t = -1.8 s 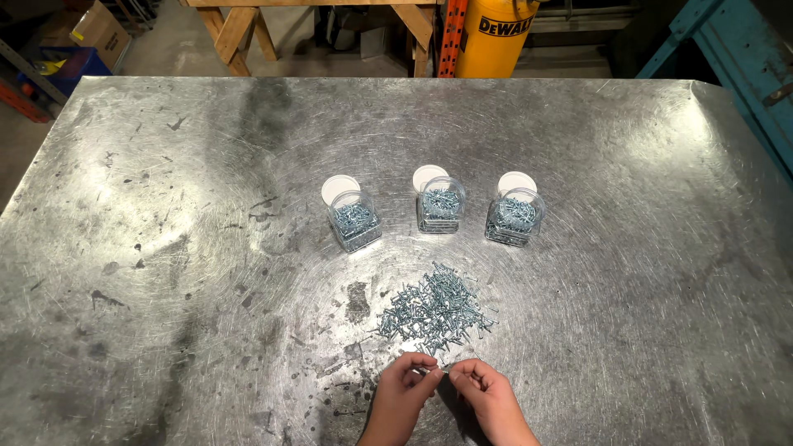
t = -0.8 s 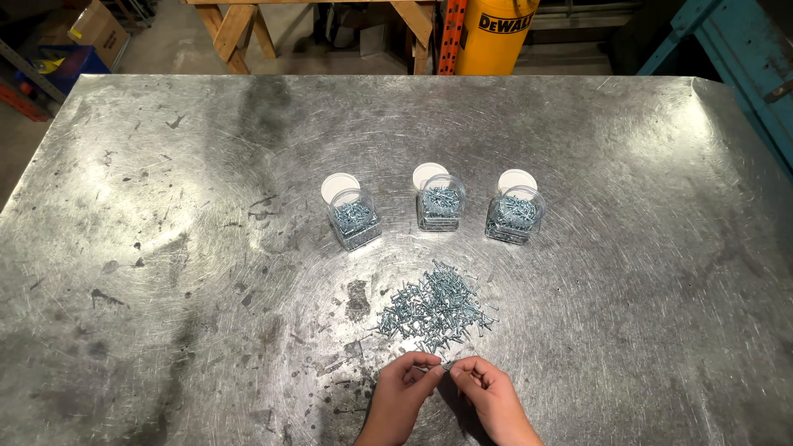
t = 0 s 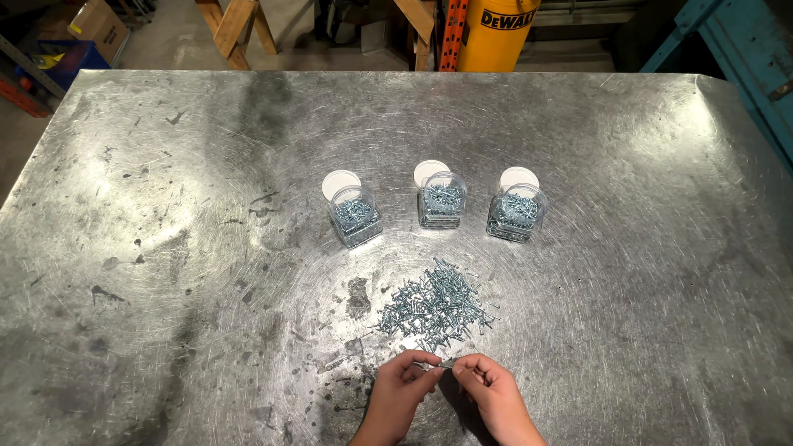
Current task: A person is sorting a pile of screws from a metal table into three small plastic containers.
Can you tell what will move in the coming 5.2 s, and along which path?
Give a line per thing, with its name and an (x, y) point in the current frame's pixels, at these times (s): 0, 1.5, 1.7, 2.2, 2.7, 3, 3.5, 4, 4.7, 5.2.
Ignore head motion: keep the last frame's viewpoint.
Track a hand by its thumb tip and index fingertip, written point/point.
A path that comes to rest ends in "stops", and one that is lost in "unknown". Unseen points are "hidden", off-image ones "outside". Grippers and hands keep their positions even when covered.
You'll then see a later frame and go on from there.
small silver screw: (446, 364) (446, 196) hidden hidden hidden hidden hidden hidden hidden hidden
left hand: (441, 372)/(441, 364) (416, 385)/(418, 388) (415, 384)/(416, 386) (421, 388)/(424, 394) (418, 392)/(420, 400) (424, 386)/(426, 393) (442, 369)/(443, 371) (435, 361)/(447, 359) (442, 368)/(443, 369) (445, 371)/(445, 369)
right hand: (455, 369)/(452, 375) (447, 191)/(448, 194) (469, 208)/(469, 199) (463, 355)/(467, 350) (449, 360)/(451, 361) (453, 362)/(447, 349) (450, 370)/(445, 361) (448, 372)/(450, 364) (456, 368)/(453, 365) (457, 368)/(452, 363)

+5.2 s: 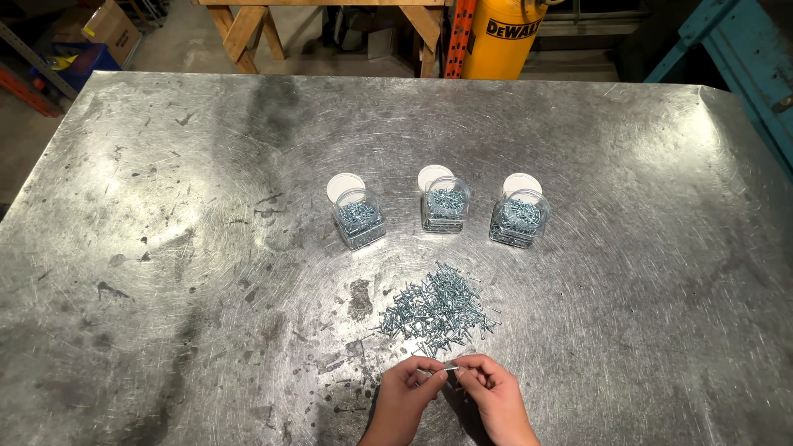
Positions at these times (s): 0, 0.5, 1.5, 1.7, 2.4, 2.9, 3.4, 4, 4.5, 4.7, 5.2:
small silver screw: (450, 368) (451, 368) (451, 370) (452, 370) (546, 223) hidden hidden hidden hidden hidden hidden
small silver screw: hidden hidden hidden hidden hidden hidden (486, 357) (463, 358) (453, 370) stops
left hand: (446, 375)/(445, 372) (446, 378)/(446, 376) (446, 377)/(445, 378) (447, 376)/(444, 379) (436, 376)/(436, 383) (426, 375)/(427, 383) (433, 382)/(435, 389) (450, 382)/(451, 387) (450, 373)/(450, 375) stops
right hand: (458, 372)/(453, 367) (459, 370)/(455, 371) (460, 374)/(454, 370) (459, 375)/(451, 371) (547, 228)/(548, 226) (539, 253)/(539, 254) (487, 359)/(490, 363) (466, 366)/(459, 349) (458, 376)/(456, 367) (458, 374)/(456, 368) (459, 377)/(458, 378)

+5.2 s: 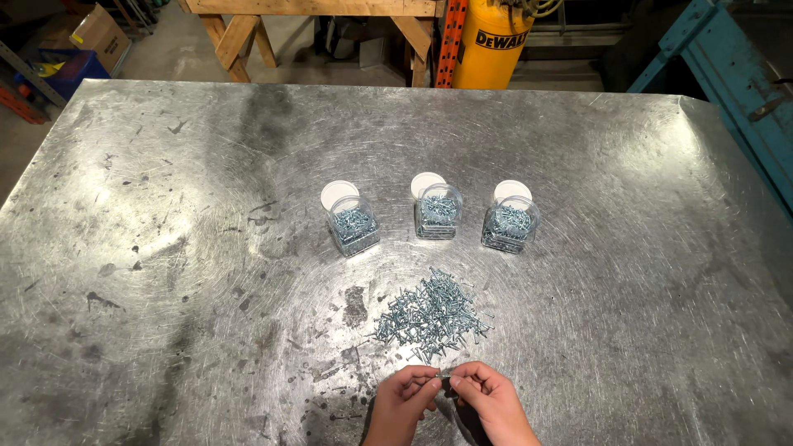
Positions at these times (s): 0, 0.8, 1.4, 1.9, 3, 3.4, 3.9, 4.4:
small silver screw: (445, 377) (445, 375) (447, 372) (446, 381) (437, 198) hidden hidden hidden
left hand: (440, 382)/(440, 378) (440, 383)/(441, 375) (441, 383)/(440, 378) (440, 384)/(440, 376) (416, 394)/(415, 395) (407, 383)/(407, 381) (399, 367)/(407, 356) (406, 364)/(409, 370)
right hand: (453, 381)/(451, 381) (452, 383)/(450, 384) (455, 382)/(453, 374) (453, 385)/(453, 386) (438, 197)/(441, 197) (481, 319)/(481, 316) (498, 407)/(496, 396) (465, 389)/(459, 382)

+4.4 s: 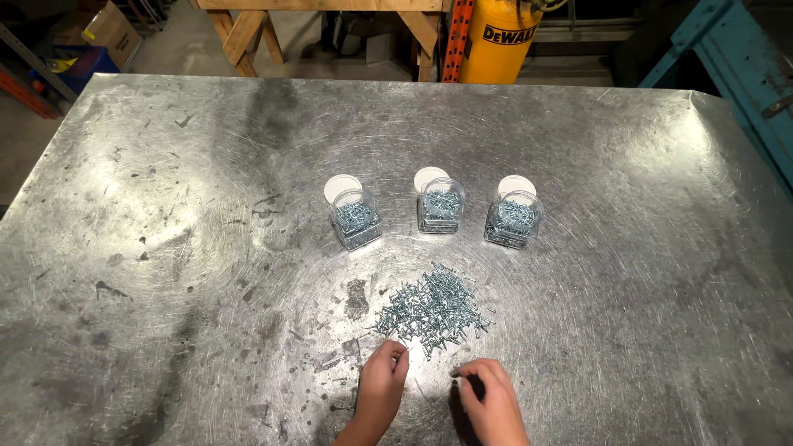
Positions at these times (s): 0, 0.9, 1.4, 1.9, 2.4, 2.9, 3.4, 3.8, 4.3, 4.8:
small silver screw: (399, 353) (432, 368) (436, 371) (435, 371) (433, 367) (436, 370) (439, 371) (467, 299) (449, 201) hidden
left hand: (405, 355)/(408, 362) (429, 375)/(427, 367) (431, 376)/(429, 371) (437, 377)/(430, 367) (430, 374)/(429, 371) (434, 377)/(431, 374) (437, 380)/(434, 376) (424, 367)/(421, 364) (423, 374)/(420, 375) (395, 367)/(395, 365)
right hand: (464, 382)/(458, 374) (438, 373)/(436, 373) (438, 381)/(436, 373) (442, 376)/(436, 376) (439, 377)/(438, 375) (442, 374)/(439, 375) (446, 371)/(444, 375) (471, 300)/(465, 301) (450, 197)/(453, 206) (471, 304)/(469, 304)

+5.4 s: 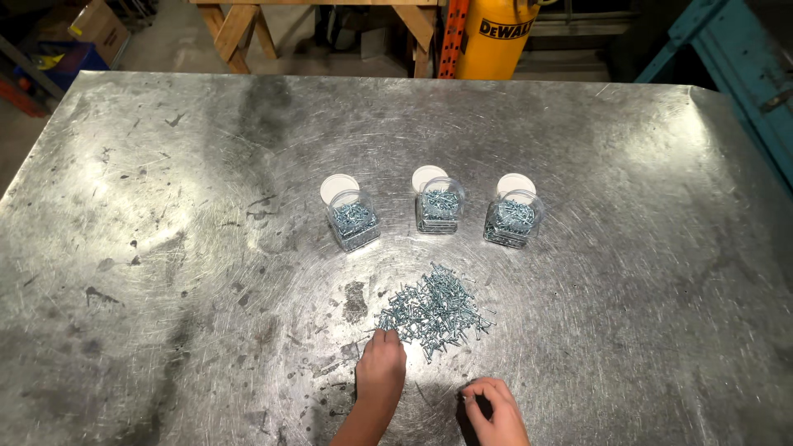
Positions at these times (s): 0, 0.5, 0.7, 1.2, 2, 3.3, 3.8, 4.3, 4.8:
left hand: (394, 346)/(395, 344) (429, 380)/(430, 383) (429, 384)/(434, 381) (438, 386)/(440, 378) (437, 381)/(436, 374) (441, 386)/(439, 381) (438, 387)/(435, 385) (419, 363)/(415, 366) (349, 211)/(347, 211)
right hand: (469, 398)/(463, 395) (443, 382)/(438, 373) (443, 386)/(440, 378) (450, 383)/(448, 388) (451, 380)/(448, 384) (458, 382)/(454, 388) (452, 385)/(449, 382) (447, 379)/(442, 372) (441, 377)/(436, 370)

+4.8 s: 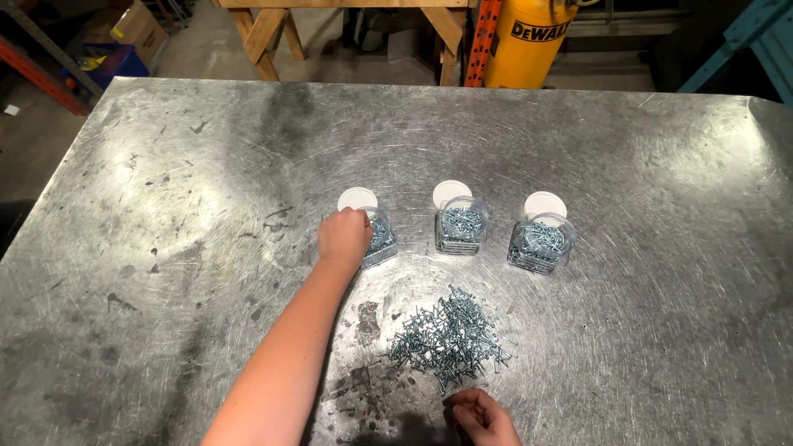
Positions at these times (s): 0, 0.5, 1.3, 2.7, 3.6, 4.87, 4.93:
small silver screw: hidden hidden (448, 393) (444, 413) (446, 410) stops
left hand: (366, 229)/(365, 229) (356, 278)/(359, 285) (412, 408)/(415, 405) (440, 416)/(444, 411) (441, 415)/(438, 406) (443, 416)/(442, 413) (443, 414)/(443, 413)
right hand: (456, 410)/(451, 402) (463, 405)/(465, 400) (446, 400)/(451, 409) (450, 417)/(449, 420) (455, 418)/(453, 419) stops

